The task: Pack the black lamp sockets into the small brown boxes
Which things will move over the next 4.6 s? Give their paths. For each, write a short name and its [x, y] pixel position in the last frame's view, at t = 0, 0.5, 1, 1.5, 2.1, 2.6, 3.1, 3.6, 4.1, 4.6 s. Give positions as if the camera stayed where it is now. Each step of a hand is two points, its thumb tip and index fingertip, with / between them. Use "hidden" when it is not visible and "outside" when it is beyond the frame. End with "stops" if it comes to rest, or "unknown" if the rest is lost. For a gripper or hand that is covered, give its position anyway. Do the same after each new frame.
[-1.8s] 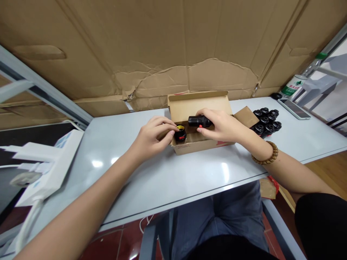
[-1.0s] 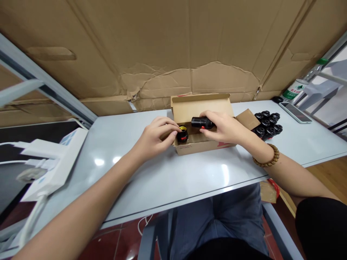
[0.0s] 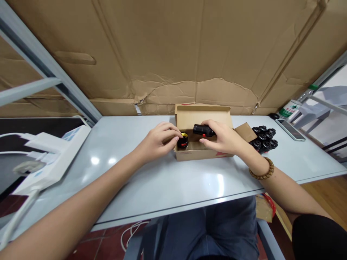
black lamp socket with red switch: [204, 130] [200, 136] [197, 142] [185, 145] stops
black lamp socket with red switch: hidden hidden hidden hidden hidden hidden [252, 102] [194, 138] [197, 142] [197, 136]
right hand: [202, 139]/[200, 130] [199, 142]/[198, 138] [194, 147]/[198, 145] [183, 153]/[189, 151] [233, 113]/[229, 112] [247, 144]/[247, 146] [247, 101]/[245, 101] [196, 143]/[186, 134] [198, 143]/[187, 140] [200, 140]/[187, 134]

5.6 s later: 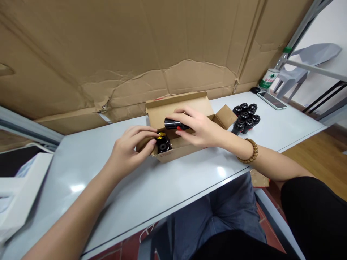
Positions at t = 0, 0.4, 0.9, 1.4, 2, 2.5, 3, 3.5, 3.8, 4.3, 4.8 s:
black lamp socket with red switch: [176, 123] [177, 123] [178, 127] [176, 130] [176, 132] [177, 132] [177, 134] [178, 134] [179, 135] [178, 135] [174, 137]
right hand: [179, 128]/[165, 120] [180, 127]/[165, 121] [180, 129]/[167, 129] [179, 133]/[165, 129] [179, 134]/[166, 130] [181, 134]/[167, 132] [181, 136]/[167, 133] [180, 136]/[171, 135] [179, 139]/[170, 135] [176, 141]/[173, 137] [176, 142]/[173, 138]

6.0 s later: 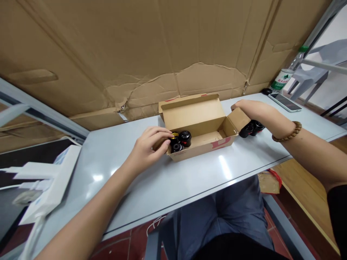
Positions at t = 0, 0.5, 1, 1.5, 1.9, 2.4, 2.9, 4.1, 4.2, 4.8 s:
black lamp socket with red switch: hidden [209, 98] [194, 125] stops

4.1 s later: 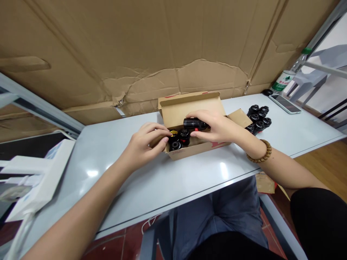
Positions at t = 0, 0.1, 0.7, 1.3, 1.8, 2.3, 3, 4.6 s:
black lamp socket with red switch: [195, 124] [195, 125] [196, 125] [196, 126] [196, 132] [187, 142] [201, 142] hidden
left hand: [166, 137]/[171, 138] [166, 137]/[171, 138] [166, 137]/[171, 138] [166, 137]/[171, 138] [166, 137]/[171, 138] [166, 137]/[171, 138] [165, 137]/[171, 138] [203, 149]/[196, 149]
right hand: [191, 133]/[185, 122] [192, 133]/[184, 123] [192, 132]/[186, 123] [194, 131]/[185, 124] [194, 138]/[196, 131] [195, 143]/[190, 144] [244, 97]/[246, 96] [205, 116]/[206, 117]

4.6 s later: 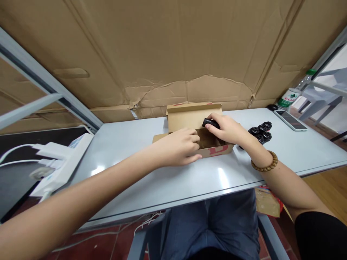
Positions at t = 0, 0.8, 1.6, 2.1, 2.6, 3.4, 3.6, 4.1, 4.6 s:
black lamp socket with red switch: [211, 124] [204, 134] stops
left hand: [201, 155]/[194, 155] [184, 154]/[187, 151] stops
right hand: [206, 125]/[208, 125] [200, 138]/[200, 134] [199, 138]/[198, 136] [202, 140]/[199, 139] [197, 140]/[196, 138] [198, 139]/[195, 132] stops

